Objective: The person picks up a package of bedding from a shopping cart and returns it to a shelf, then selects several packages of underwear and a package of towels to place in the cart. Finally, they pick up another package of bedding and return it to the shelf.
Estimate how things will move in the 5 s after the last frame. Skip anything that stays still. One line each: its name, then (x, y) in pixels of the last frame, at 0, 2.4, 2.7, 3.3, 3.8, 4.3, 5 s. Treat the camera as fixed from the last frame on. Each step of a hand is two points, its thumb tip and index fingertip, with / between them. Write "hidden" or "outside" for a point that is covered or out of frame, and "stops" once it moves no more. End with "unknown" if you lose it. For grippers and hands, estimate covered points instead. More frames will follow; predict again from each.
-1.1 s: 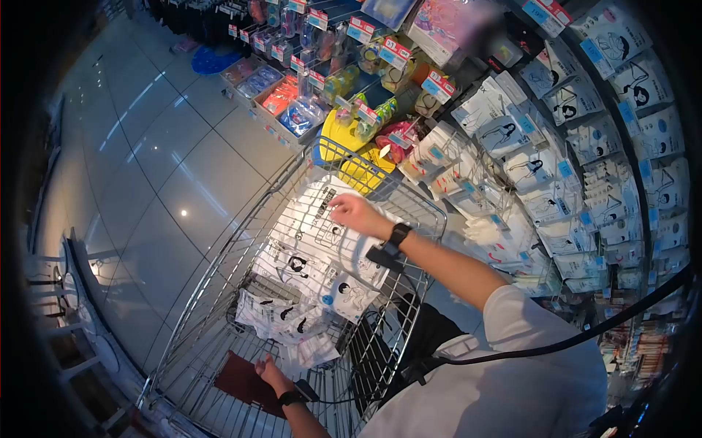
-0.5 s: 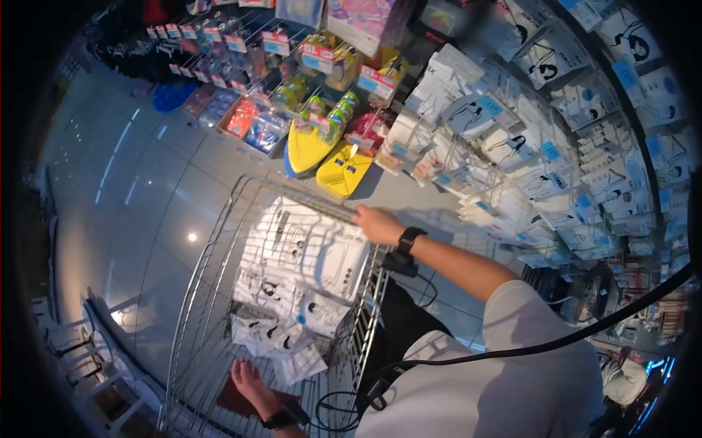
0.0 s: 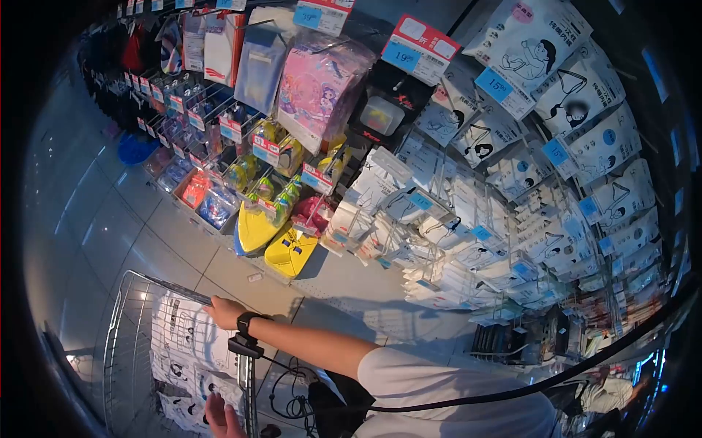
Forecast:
metal shopping cart: (181, 361) (145, 372) (150, 348) (154, 357) (219, 337) (219, 337) hidden
small blue and white price tag: (254, 277) (248, 292) (268, 266) (387, 219) (415, 155) (407, 143) (400, 149)
left hand: (226, 407)/(217, 397) (189, 411)/(167, 407) (187, 386)/(167, 392) (178, 344)/(163, 337) (356, 157)/(365, 134) (386, 142)/(394, 135) (379, 151)/(385, 145)
right hand: (204, 307)/(214, 305) (254, 290)/(253, 290) (277, 267)/(273, 264) (402, 230)/(401, 219) (420, 173)/(421, 164) (414, 164)/(417, 158) (409, 173)/(410, 166)

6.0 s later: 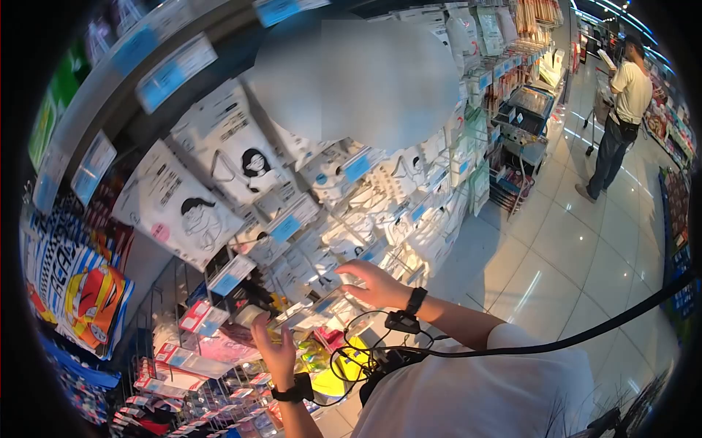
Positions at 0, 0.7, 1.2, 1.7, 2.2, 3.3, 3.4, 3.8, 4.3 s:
stack of white underwear packages: (367, 214) (367, 214) (358, 214) (355, 212) (355, 209) (374, 192) (376, 191) (389, 191) (388, 190)
left hand: (287, 327)/(270, 315) (408, 176)/(366, 161) (401, 165)/(364, 153) (401, 170)/(376, 156) (407, 156)/(382, 144) (430, 144)/(409, 141) (432, 144)/(410, 141) (444, 146)/(420, 141) (442, 151)/(420, 148)
right hand: (347, 289)/(338, 273) (434, 163)/(428, 141) (410, 162)/(392, 137) (407, 162)/(392, 140) (409, 153)/(393, 137) (431, 142)/(412, 123) (434, 141)/(414, 123) (446, 144)/(426, 128) (448, 144)/(430, 130)

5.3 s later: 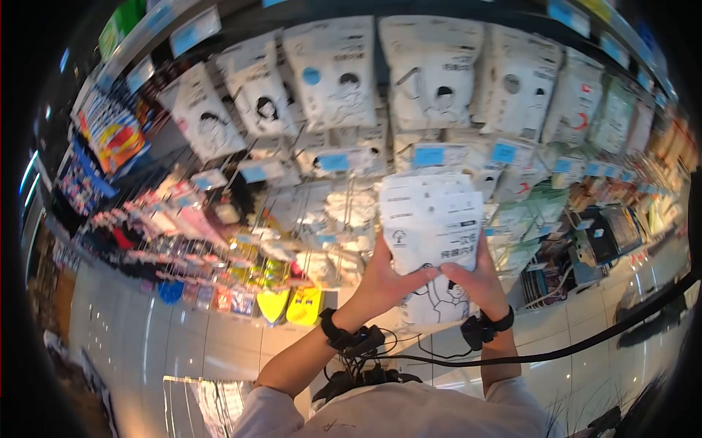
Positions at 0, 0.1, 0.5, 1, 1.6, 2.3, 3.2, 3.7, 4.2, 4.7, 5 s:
stack of white underwear packages: (433, 250) (422, 257) (305, 342) outside outside outside outside hidden hidden hidden hidden
left hand: (432, 271)/(410, 228) (422, 287)/(398, 239) (309, 385)/(277, 336) outside outside outside outside outside outside (479, 383)/(465, 352) (480, 325)/(465, 293)
right hand: (444, 266)/(458, 220) (433, 279)/(448, 229) (315, 382)/(322, 315) outside/(190, 431) outside outside (191, 434)/(193, 432) outside (451, 431)/(437, 401) (564, 344)/(557, 318) (564, 314)/(559, 293)

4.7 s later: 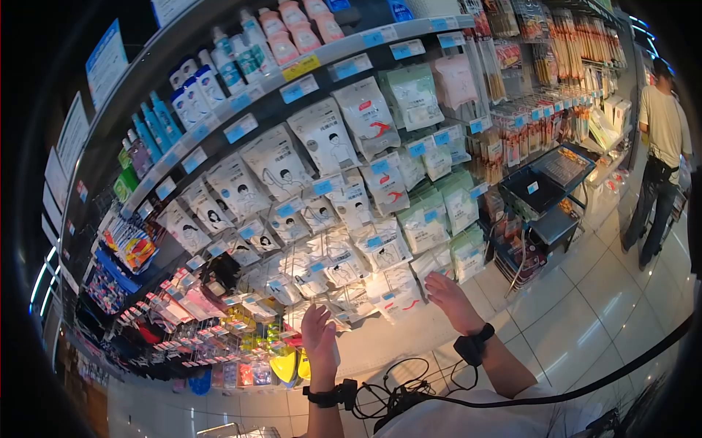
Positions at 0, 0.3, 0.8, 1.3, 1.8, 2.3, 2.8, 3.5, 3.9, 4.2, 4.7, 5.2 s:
left hand: (331, 325)/(313, 305) (336, 293)/(323, 277) (314, 238)/(310, 230) (346, 211)/(338, 196) (344, 210)/(338, 196) (345, 208)/(344, 196) (333, 210)/(326, 205) (371, 227)/(369, 219) (412, 256)/(403, 251) (420, 241)/(401, 235) (417, 224)/(408, 222) (421, 223)/(416, 219)
right hand: (434, 290)/(430, 274) (436, 268)/(437, 255) (372, 220)/(379, 207) (348, 205)/(355, 191) (348, 209)/(352, 195) (352, 210)/(353, 202) (379, 212)/(382, 207) (484, 220)/(481, 222) (459, 238)/(457, 235) (439, 229)/(443, 213) (432, 222)/(428, 210) (437, 227)/(434, 214)

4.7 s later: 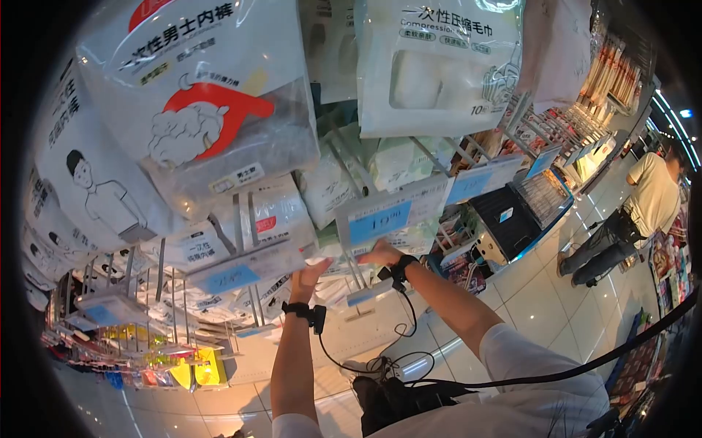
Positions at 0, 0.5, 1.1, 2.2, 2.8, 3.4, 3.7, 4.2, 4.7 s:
green and white towel packages: (342, 250) (340, 266) (349, 308) (282, 430) outside outside outside outside outside
left hand: (330, 262)/(315, 250) (338, 274)/(330, 258) (358, 329)/(342, 309) outside unknown
right hand: (356, 264)/(352, 235) (363, 276)/(360, 242) (388, 327)/(384, 290) outside unknown

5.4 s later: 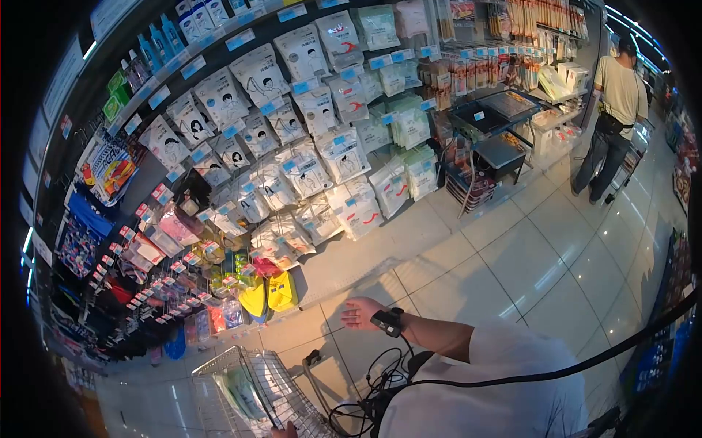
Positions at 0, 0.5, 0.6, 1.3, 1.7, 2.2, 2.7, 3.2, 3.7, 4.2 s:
metal shopping cart: (254, 400) (274, 404) (275, 403) (291, 402) (286, 383) (369, 420) stops
left hand: (292, 421)/(277, 427) (323, 416)/(295, 417) (325, 415)/(297, 415) (338, 400)/(317, 406) (326, 337)/(310, 336) (336, 247)/(324, 238) (343, 226)/(330, 219) (347, 221)/(337, 215) (344, 206)/(337, 198) (342, 199)/(336, 191)
right hand: (347, 301)/(345, 307) (409, 296)/(404, 301) (418, 290)/(413, 294) (481, 215)/(474, 222) (440, 192)/(437, 200) (394, 188)/(399, 176) (374, 198)/(362, 185) (368, 201)/(355, 188) (359, 205)/(349, 187) (353, 201)/(340, 190)

